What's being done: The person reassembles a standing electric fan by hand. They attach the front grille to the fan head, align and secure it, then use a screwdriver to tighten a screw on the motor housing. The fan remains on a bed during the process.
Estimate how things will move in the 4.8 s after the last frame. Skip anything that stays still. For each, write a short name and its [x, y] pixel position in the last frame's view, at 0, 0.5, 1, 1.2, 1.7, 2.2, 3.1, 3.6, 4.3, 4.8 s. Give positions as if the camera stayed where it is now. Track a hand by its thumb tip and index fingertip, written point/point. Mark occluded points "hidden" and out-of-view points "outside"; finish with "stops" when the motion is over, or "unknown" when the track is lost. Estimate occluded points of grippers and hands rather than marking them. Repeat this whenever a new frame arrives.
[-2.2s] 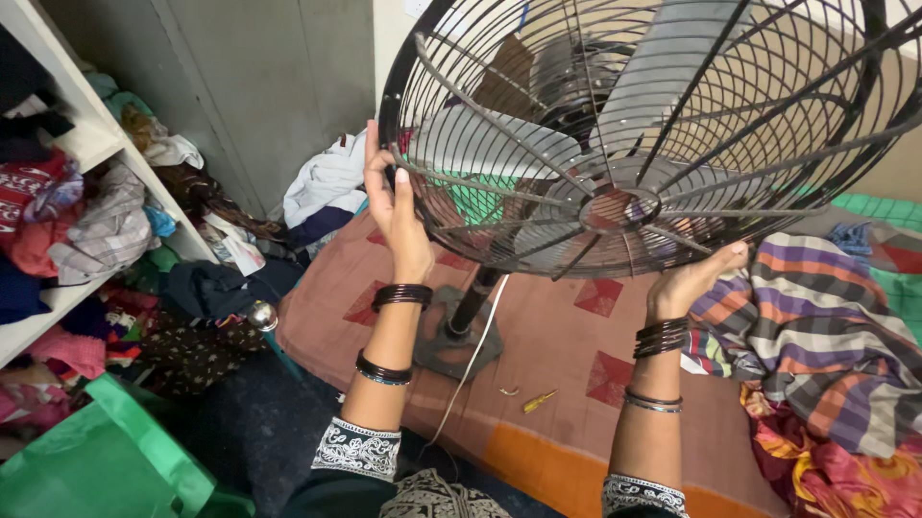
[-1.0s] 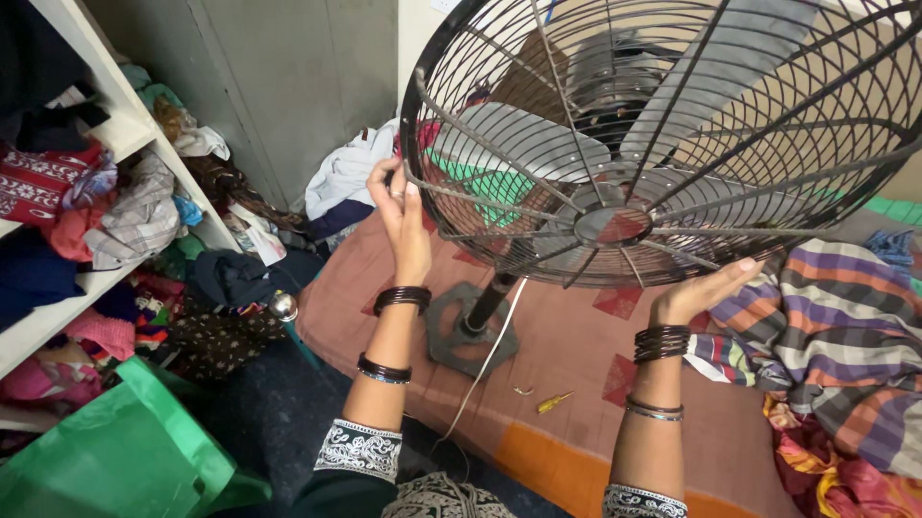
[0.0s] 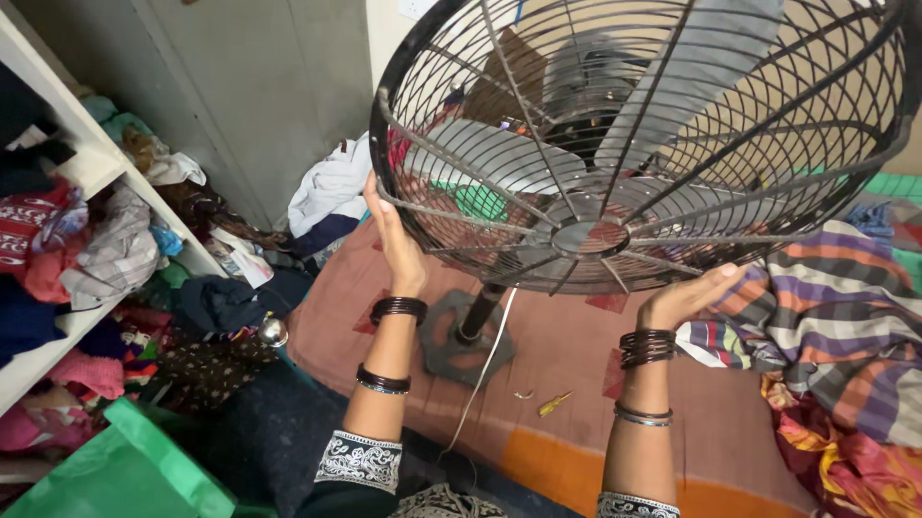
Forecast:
round wire front fan grille: [619, 165] [625, 171] [627, 170] [619, 164] [614, 169] [592, 166] [584, 168] [567, 165] [568, 168] [560, 170]
left hand: [380, 202]/[376, 167] [449, 208]/[373, 160] [440, 198]/[382, 161] [435, 199]/[375, 166] [429, 193]/[377, 162] [422, 185]/[383, 155] [414, 243]/[394, 238] [521, 295]/[548, 265] [526, 281]/[545, 254] [528, 285]/[559, 258]
right hand: [732, 271]/[748, 259] [728, 271]/[740, 254] [730, 275]/[753, 273] [734, 264]/[749, 249] [747, 277]/[761, 231] [743, 275]/[750, 236] [729, 296]/[741, 257] [719, 297]/[729, 256] [745, 304]/[727, 256] [746, 291]/[704, 250]

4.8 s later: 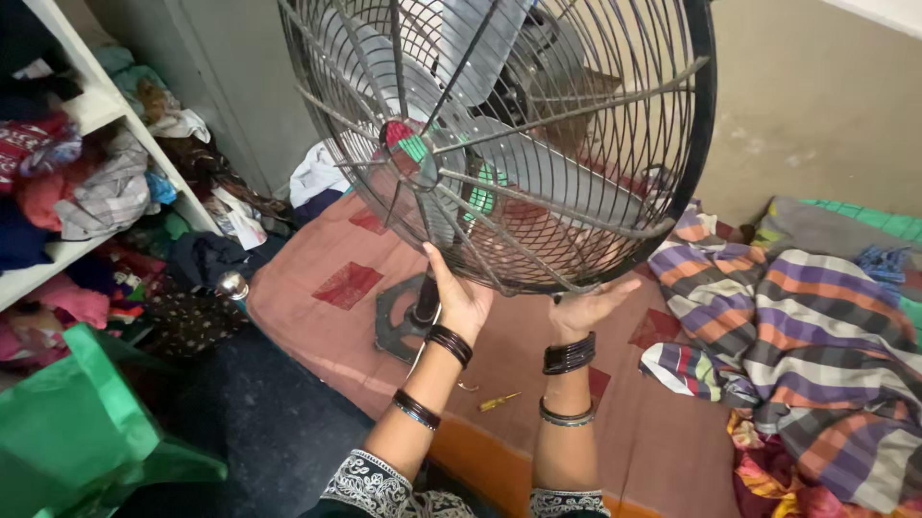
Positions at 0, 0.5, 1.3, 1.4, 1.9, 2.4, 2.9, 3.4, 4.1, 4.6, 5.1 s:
round wire front fan grille: [468, 137] [471, 140] [479, 138] [476, 139] [476, 137] [477, 135] [475, 146] [478, 148] [478, 144] [420, 200] [437, 373]
black standing electric fan: [497, 112] [492, 115] [471, 113] [470, 114] [465, 112] [460, 106] [471, 115] [473, 116] [460, 108] [439, 90] [439, 90]
left hand: [425, 248]/[468, 229] [422, 250]/[464, 228] [428, 252]/[469, 230] [426, 253]/[467, 231] [426, 254]/[467, 235] [433, 254]/[471, 231] [433, 257]/[467, 235] [433, 258]/[469, 237] [430, 261]/[431, 262] [425, 273]/[425, 261] [442, 288]/[438, 265]
right hand: [636, 284]/[606, 238] [651, 277]/[626, 230] [634, 277]/[613, 234] [635, 277]/[615, 237] [632, 273]/[610, 238] [619, 285]/[613, 243] [630, 277]/[604, 239] [621, 276]/[593, 246] [622, 258]/[591, 236] [649, 291]/[647, 255] [559, 292]/[558, 263]

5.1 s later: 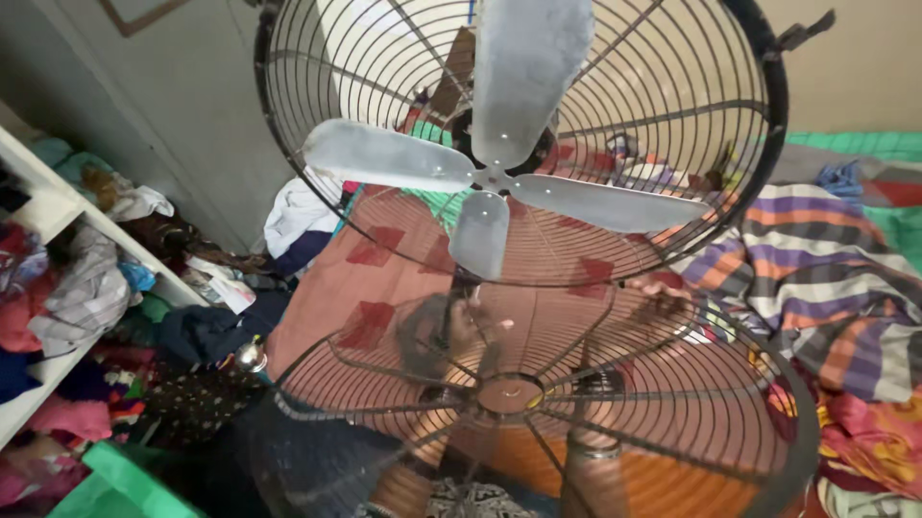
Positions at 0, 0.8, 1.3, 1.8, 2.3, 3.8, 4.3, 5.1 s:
round wire front fan grille: [526, 410] [510, 205] [471, 157] [530, 151] [537, 152] [542, 159] [530, 154] [525, 154]
black standing electric fan: [501, 161] [501, 161] [501, 161] [524, 164] [525, 162] [539, 172] [530, 166] [518, 164]
left hand: [496, 322]/[483, 300] [443, 315]/[419, 286] [431, 271]/[407, 251] [450, 269]/[425, 252] [454, 269]/[422, 250] [459, 268]/[422, 245] [458, 267]/[419, 243] [448, 267]/[410, 241]
right hand: [637, 306]/[618, 274] [674, 313]/[665, 273] [645, 284]/[652, 270] [621, 285]/[608, 279] [630, 284]/[631, 266] [658, 268]/[654, 261] [631, 277]/[614, 272] [622, 274]/[615, 261]

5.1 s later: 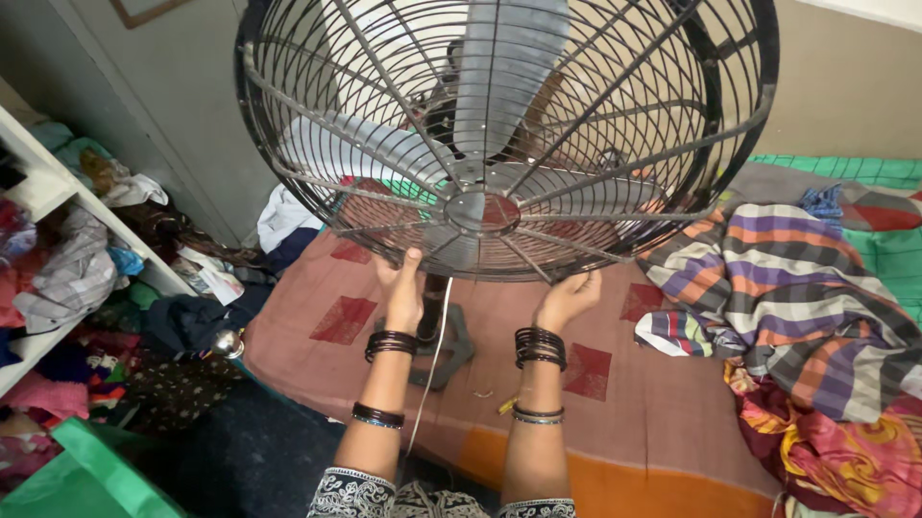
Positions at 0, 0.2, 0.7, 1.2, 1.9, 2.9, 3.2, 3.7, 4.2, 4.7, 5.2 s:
round wire front fan grille: [497, 147] [501, 147] [508, 156] [511, 155] [513, 154] [516, 156] [513, 160] [501, 156] [488, 157] [470, 163] [464, 165]
black standing electric fan: [475, 147] [476, 148] [482, 151] [486, 149] [489, 147] [499, 146] [496, 149] [485, 144] [487, 147] [481, 143] [476, 137]
left hand: [418, 250]/[385, 225] [419, 250]/[389, 226] [422, 256]/[396, 236] [423, 261]/[388, 238] [429, 260]/[395, 237] [428, 269]/[406, 255] [430, 267]/[396, 252] [428, 260]/[387, 243] [426, 256]/[382, 236] [416, 258]/[384, 245] [413, 254]/[382, 244]
right hand: [586, 267]/[581, 255] [585, 271]/[581, 256] [595, 277]/[599, 262] [615, 270]/[612, 265] [615, 265]/[615, 258] [608, 265]/[604, 265] [608, 267]/[603, 261] [605, 271]/[602, 276] [607, 274]/[604, 280] [648, 254]/[630, 233] [671, 244]/[637, 205]

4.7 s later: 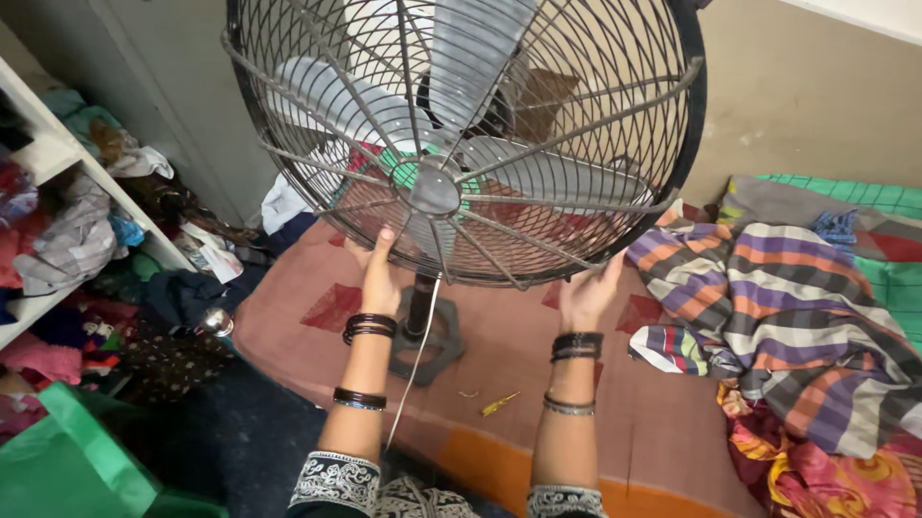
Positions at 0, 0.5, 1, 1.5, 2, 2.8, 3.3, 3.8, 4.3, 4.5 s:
round wire front fan grille: [451, 141] [444, 143] [451, 138] [470, 138] [483, 132] [525, 142] [527, 139] [521, 134] [526, 145] [535, 148]
black standing electric fan: [464, 122] [459, 116] [459, 115] [473, 115] [471, 120] [461, 117] [461, 111] [446, 112] [457, 115] [461, 116]
left hand: [389, 233]/[360, 218] [385, 229]/[359, 218] [384, 228]/[358, 217] [394, 233]/[358, 219] [401, 236]/[351, 225] [401, 267]/[367, 242] [297, 260]/[292, 215] [380, 281]/[366, 168] [401, 280]/[391, 174] [420, 271]/[397, 175]
right hand: [623, 249]/[607, 227] [646, 240]/[616, 199] [646, 231]/[615, 192] [655, 240]/[622, 193] [619, 252]/[623, 222] [411, 257]/[425, 249] [389, 249]/[428, 244] [425, 249]/[481, 234] [435, 256]/[493, 238] [442, 258]/[469, 243]

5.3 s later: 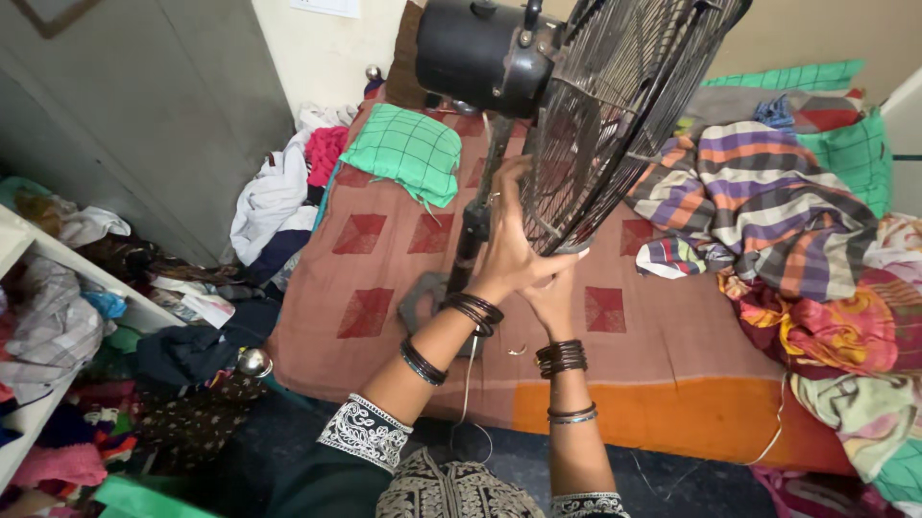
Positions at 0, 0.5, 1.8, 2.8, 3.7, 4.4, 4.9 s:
round wire front fan grille: [641, 108] [641, 122] [638, 96] [584, 100] [590, 102] [589, 92] [577, 67]
black standing electric fan: [533, 94] [540, 98] [541, 95] [530, 98] [578, 93] [599, 83] [599, 57]
left hand: [581, 247]/[531, 162] [571, 263]/[530, 161] [516, 274]/[494, 172] [406, 217]/[398, 158] outside outside outside
right hand: [512, 276]/[546, 237] [522, 258]/[570, 221] [581, 230]/[634, 203] outside outside outside outside

